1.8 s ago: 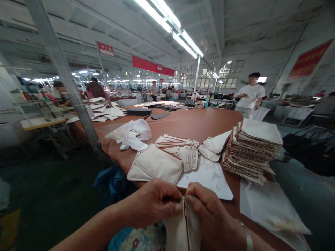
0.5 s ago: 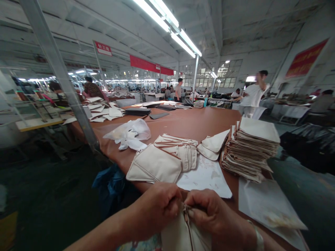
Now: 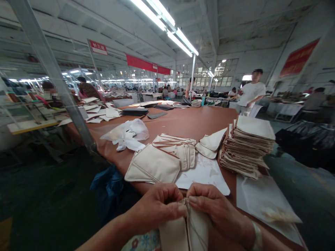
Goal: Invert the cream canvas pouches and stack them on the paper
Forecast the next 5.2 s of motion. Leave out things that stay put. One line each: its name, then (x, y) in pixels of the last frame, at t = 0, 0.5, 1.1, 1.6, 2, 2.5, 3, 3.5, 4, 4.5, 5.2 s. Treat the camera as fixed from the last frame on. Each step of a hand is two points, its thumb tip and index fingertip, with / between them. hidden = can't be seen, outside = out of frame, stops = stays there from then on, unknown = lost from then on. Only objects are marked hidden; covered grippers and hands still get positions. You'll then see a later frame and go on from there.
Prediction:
cream canvas pouch with brown trim: (184, 230) (187, 230) (185, 231) (183, 235) (186, 234) (190, 234) (191, 231) (184, 201) (207, 117) (210, 139) (210, 139)
cream canvas pouch with brown trim: (157, 165) (157, 165) (157, 165) (157, 165) (157, 165) (157, 165) (157, 165) (157, 165) (157, 165) (157, 161) (163, 174)
left hand: (186, 205)/(179, 211) (182, 201)/(179, 210) (183, 208)/(182, 214) (188, 209)/(185, 214) (190, 208)/(182, 215) (191, 210)/(186, 215) (196, 204)/(187, 219) (177, 178)/(174, 192) (168, 173)/(167, 161) (169, 173)/(173, 174) (171, 172)/(171, 175)
right hand: (189, 201)/(192, 209) (183, 202)/(191, 206) (187, 202)/(185, 203) (193, 218)/(190, 220) (201, 202)/(201, 216) (196, 205)/(195, 214) (196, 204)/(199, 211) (192, 217)/(182, 184) (213, 118)/(212, 115) (186, 172)/(185, 172) (174, 175)/(173, 166)

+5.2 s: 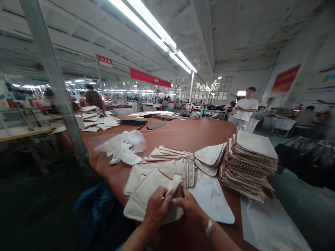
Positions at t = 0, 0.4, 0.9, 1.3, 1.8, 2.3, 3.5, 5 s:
cream canvas pouch with brown trim: (161, 195) (151, 168) (189, 228) outside outside outside outside outside
cream canvas pouch with brown trim: (135, 204) (167, 193) (163, 198) stops
left hand: (170, 193)/(170, 197) (148, 172)/(148, 171) unknown
right hand: (173, 197)/(172, 185) (183, 188)/(185, 181) (190, 213)/(183, 202) (191, 243)/(186, 235) (195, 244)/(197, 242) (186, 232)/(190, 245) (189, 240)/(192, 247) outside

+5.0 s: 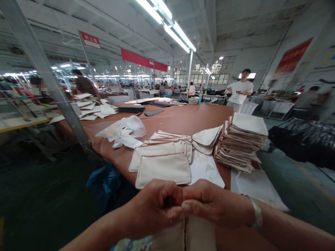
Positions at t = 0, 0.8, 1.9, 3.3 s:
cream canvas pouch with brown trim: (184, 234) (185, 228) (190, 227) (194, 232)
left hand: (185, 215)/(175, 211) (167, 209)/(175, 205) (176, 200)/(179, 203) (179, 211)/(184, 209)
right hand: (187, 204)/(195, 216) (185, 200)/(188, 213) (186, 198)/(186, 211) (189, 202)/(195, 217)

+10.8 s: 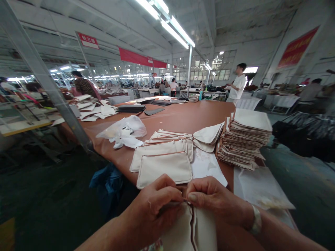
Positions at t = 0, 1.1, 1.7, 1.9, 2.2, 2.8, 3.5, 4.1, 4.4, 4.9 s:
cream canvas pouch with brown trim: (189, 229) (195, 234) (185, 237) (182, 229) (180, 226) (169, 202) (204, 119) (208, 133) stops
cream canvas pouch with brown trim: (165, 169) (165, 169) (165, 169) (165, 169) (165, 169) (165, 169) (165, 169) (161, 171) (146, 171) (133, 178)
left hand: (179, 209)/(184, 210) (179, 212)/(182, 210) (189, 204)/(175, 215) (182, 198)/(171, 209) (180, 187)/(179, 204) (166, 178)/(159, 193) (158, 158)/(158, 153) (177, 160)/(177, 157) (183, 173)/(179, 172) (171, 175)/(165, 179)
right hand: (190, 198)/(192, 207) (189, 208)/(189, 211) (190, 210)/(191, 213) (191, 196)/(188, 205) (191, 199)/(188, 200) (186, 183)/(182, 168) (204, 114)/(204, 113) (184, 169)/(182, 170) unknown

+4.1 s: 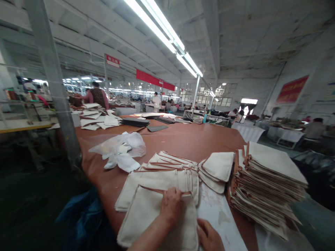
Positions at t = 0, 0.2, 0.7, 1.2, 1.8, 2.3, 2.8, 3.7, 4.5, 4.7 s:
cream canvas pouch with brown trim: (159, 220) (139, 218) outside outside outside outside outside outside outside outside
left hand: (183, 203)/(182, 198) (190, 231)/(185, 228) outside outside outside outside outside outside outside outside

